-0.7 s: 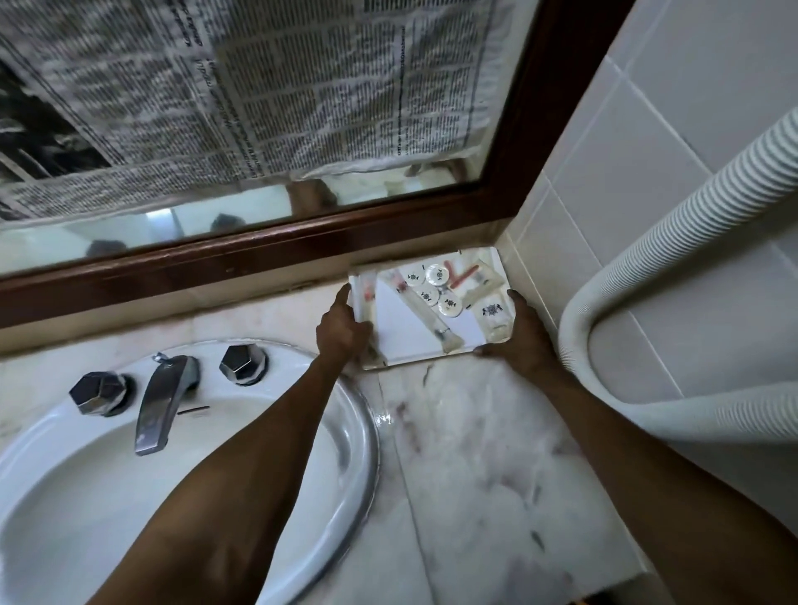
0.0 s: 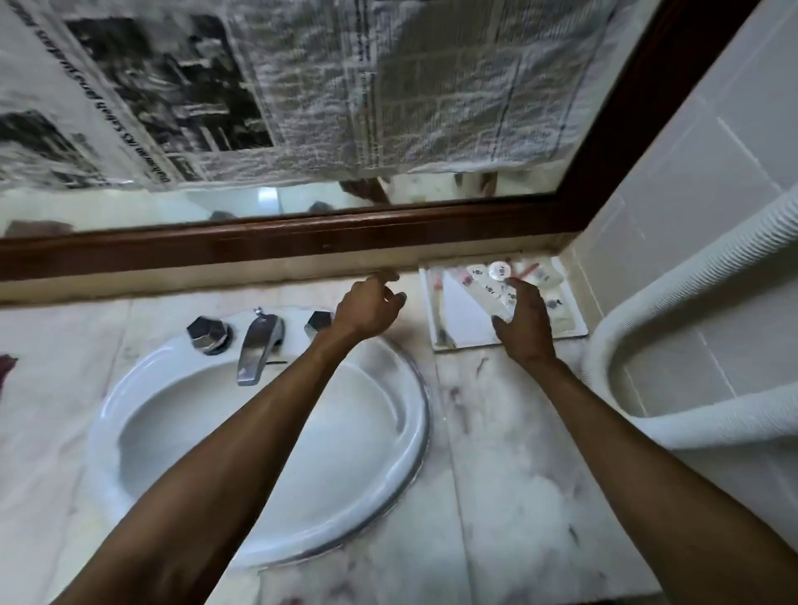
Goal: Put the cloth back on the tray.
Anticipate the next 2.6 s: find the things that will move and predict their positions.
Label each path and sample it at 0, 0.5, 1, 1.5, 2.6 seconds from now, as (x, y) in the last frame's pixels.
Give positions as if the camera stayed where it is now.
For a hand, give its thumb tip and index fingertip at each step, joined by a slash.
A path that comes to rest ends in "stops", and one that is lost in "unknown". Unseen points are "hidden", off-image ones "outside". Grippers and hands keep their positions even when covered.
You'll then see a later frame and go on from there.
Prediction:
folded maroon cloth: (5, 368) (5, 368) (5, 368) (5, 368) outside
left hand: (403, 293)/(397, 280) (55, 406)/(69, 382) outside outside outside
right hand: (497, 325)/(511, 288) (171, 339)/(180, 312) outside outside/(16, 370) outside

